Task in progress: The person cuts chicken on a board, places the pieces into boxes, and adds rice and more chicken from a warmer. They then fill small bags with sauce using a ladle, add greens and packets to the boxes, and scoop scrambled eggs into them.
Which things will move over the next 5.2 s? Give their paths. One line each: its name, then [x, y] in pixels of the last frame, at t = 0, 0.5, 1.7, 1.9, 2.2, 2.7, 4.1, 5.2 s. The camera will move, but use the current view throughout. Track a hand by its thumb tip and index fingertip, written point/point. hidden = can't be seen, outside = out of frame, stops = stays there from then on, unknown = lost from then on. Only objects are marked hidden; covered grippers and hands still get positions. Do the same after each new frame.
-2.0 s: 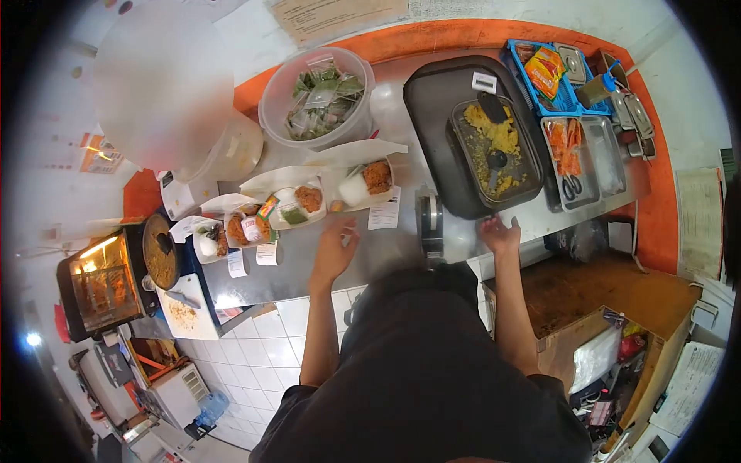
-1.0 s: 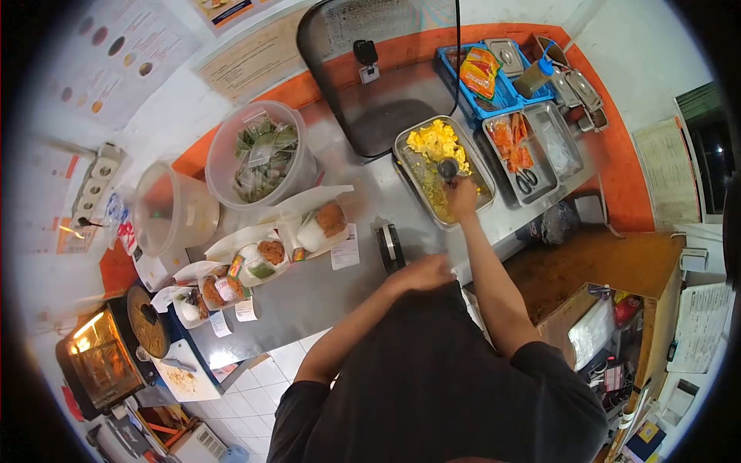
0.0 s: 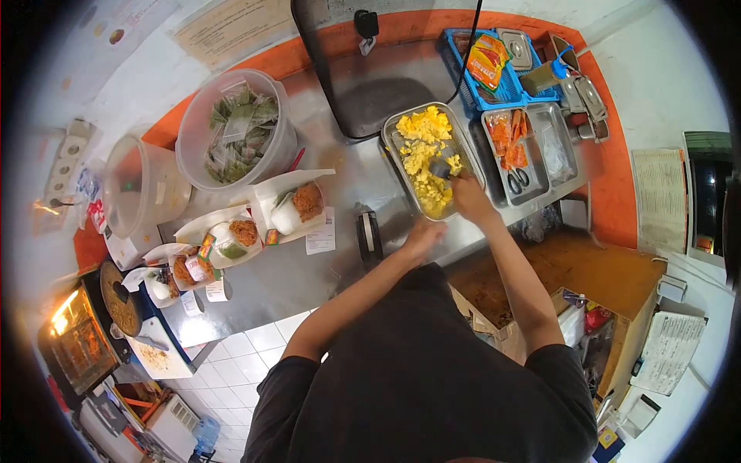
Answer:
small dark serving scoop: [441, 169] [455, 157] [444, 189] [448, 180] [358, 195] [313, 201] [436, 164] [425, 191]
left hand: [443, 226]/[444, 219] [444, 224]/[440, 215] [443, 227]/[439, 212] [440, 231]/[436, 218] [414, 284]/[418, 259] [336, 301]/[337, 280] [444, 235]/[409, 208] [437, 231]/[412, 203]
right hand: [453, 191]/[450, 187] [465, 178]/[464, 177] [458, 199]/[459, 203] [463, 190]/[461, 193] [379, 198]/[379, 203] [341, 209]/[327, 200] [450, 188]/[442, 181] [442, 214]/[436, 206]

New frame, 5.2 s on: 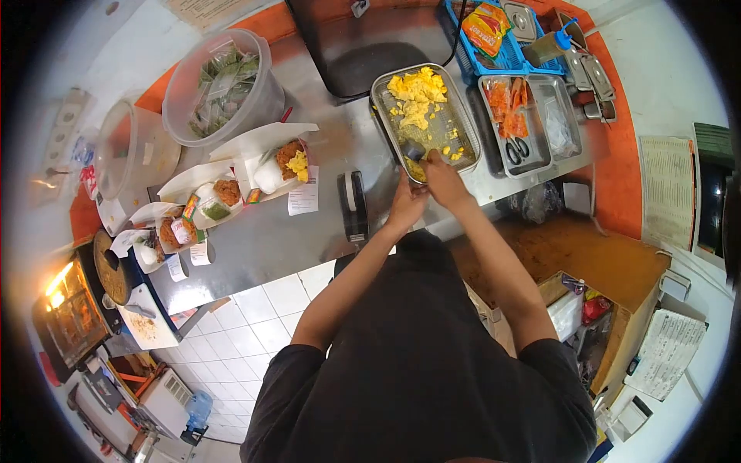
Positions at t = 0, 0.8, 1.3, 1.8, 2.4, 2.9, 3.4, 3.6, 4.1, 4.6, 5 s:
small dark serving scoop: [415, 152] [429, 164] [430, 113] [239, 175] [220, 180] [377, 115] [411, 123] [413, 133] [422, 130] [432, 158] [423, 169]
left hand: [426, 194]/[400, 164] [433, 187]/[402, 164] [384, 234]/[382, 205] [245, 265]/[247, 250] [232, 279]/[236, 266] [407, 243]/[403, 211] [423, 188]/[391, 164] [424, 187]/[391, 162] stops
right hand: [432, 177]/[426, 168] [447, 159]/[444, 161] [447, 116]/[451, 122] [253, 170]/[255, 172] [241, 188]/[230, 177] [398, 135]/[391, 129] [429, 144]/[424, 132] [436, 149]/[428, 140] [441, 151]/[432, 142] [455, 178]/[447, 171] [448, 178]/[441, 176]

